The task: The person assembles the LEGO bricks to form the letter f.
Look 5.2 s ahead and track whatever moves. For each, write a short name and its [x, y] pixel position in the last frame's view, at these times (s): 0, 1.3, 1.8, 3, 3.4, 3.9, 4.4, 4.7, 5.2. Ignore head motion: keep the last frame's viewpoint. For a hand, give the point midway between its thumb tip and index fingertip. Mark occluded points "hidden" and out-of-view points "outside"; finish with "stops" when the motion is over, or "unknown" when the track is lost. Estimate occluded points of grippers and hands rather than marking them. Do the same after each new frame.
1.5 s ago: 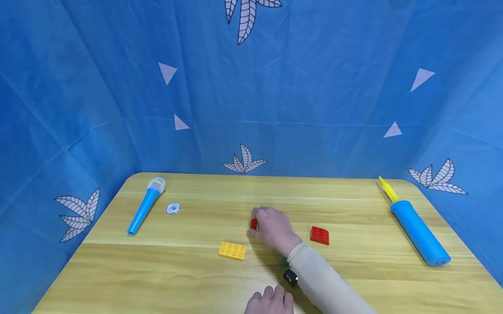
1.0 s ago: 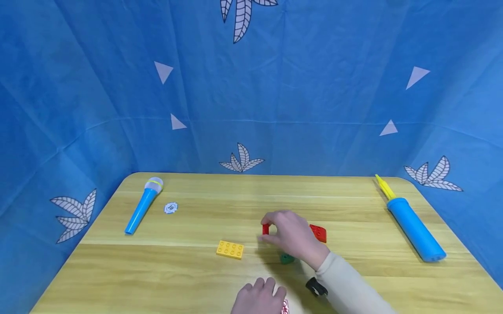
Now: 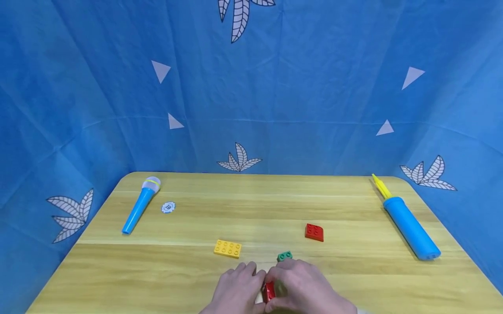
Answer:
small red brick: [270, 290] [269, 290] [267, 288] [261, 295] [261, 295] [261, 295] [261, 295] [258, 294] hidden
flat yellow brick: [228, 249] [228, 249] [228, 249] [226, 246] [228, 245] [262, 240] [287, 275] [276, 290] [267, 291]
left hand: [269, 294] [274, 291] [270, 295] [261, 300] stops
right hand: [266, 298] [268, 294] [267, 283] [231, 247] [234, 245] [263, 242] [287, 276] [277, 293] [270, 296]

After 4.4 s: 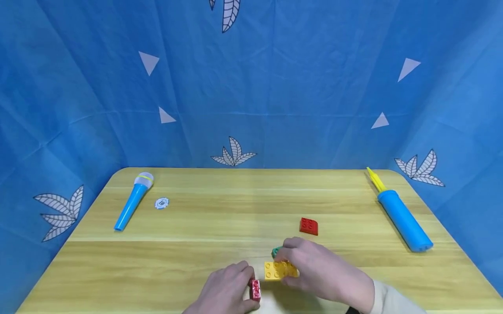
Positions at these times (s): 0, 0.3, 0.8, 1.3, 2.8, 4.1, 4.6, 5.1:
flat yellow brick: [280, 270] [269, 285] [260, 287] stops
small green brick: [277, 252] [277, 252] [277, 252] [277, 252] [277, 252] [278, 248] [275, 246] [266, 266]
right hand: [280, 271] [270, 288] [263, 291] [263, 290] [285, 241] [275, 250] [275, 248] [264, 269]

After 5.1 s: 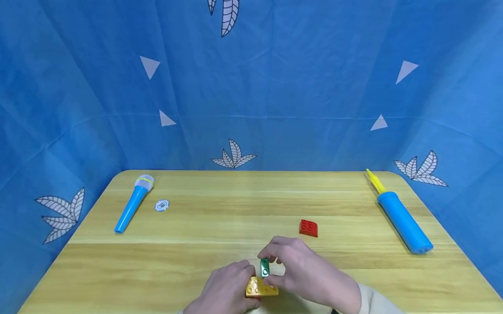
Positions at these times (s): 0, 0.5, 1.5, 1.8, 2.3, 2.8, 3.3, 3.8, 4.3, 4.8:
small green brick: [265, 268] [258, 281] [257, 285] [257, 285] [257, 284] [258, 283] [258, 283] [258, 283] [258, 284] [259, 293]
curved red brick: [308, 228] [308, 228] [308, 228] [308, 228] [308, 228] [308, 228] [306, 227] [297, 227] [268, 265] [263, 275]
right hand: [263, 270] [254, 284] [256, 286] [258, 286] [287, 241] [308, 226] [308, 228] [299, 230] [269, 270] [264, 281]

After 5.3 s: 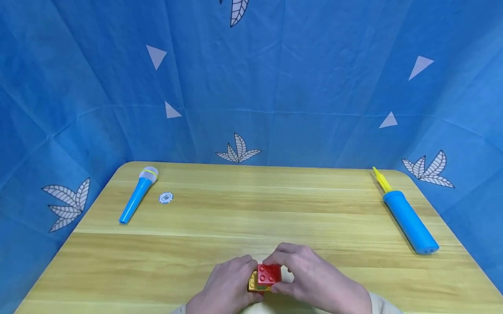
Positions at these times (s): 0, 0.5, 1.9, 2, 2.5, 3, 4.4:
flat yellow brick: [254, 283] [254, 283] [256, 283] [256, 283] [255, 284] [255, 284] [268, 246]
curved red brick: [269, 274] [268, 275] [270, 275] [270, 275] [269, 276] [269, 277] [269, 233]
left hand: [262, 288] [261, 289] [261, 288] [262, 288] [262, 289] [262, 288] [266, 247]
right hand: [267, 277] [268, 278] [269, 280] [269, 280] [268, 279] [269, 280] [266, 244]

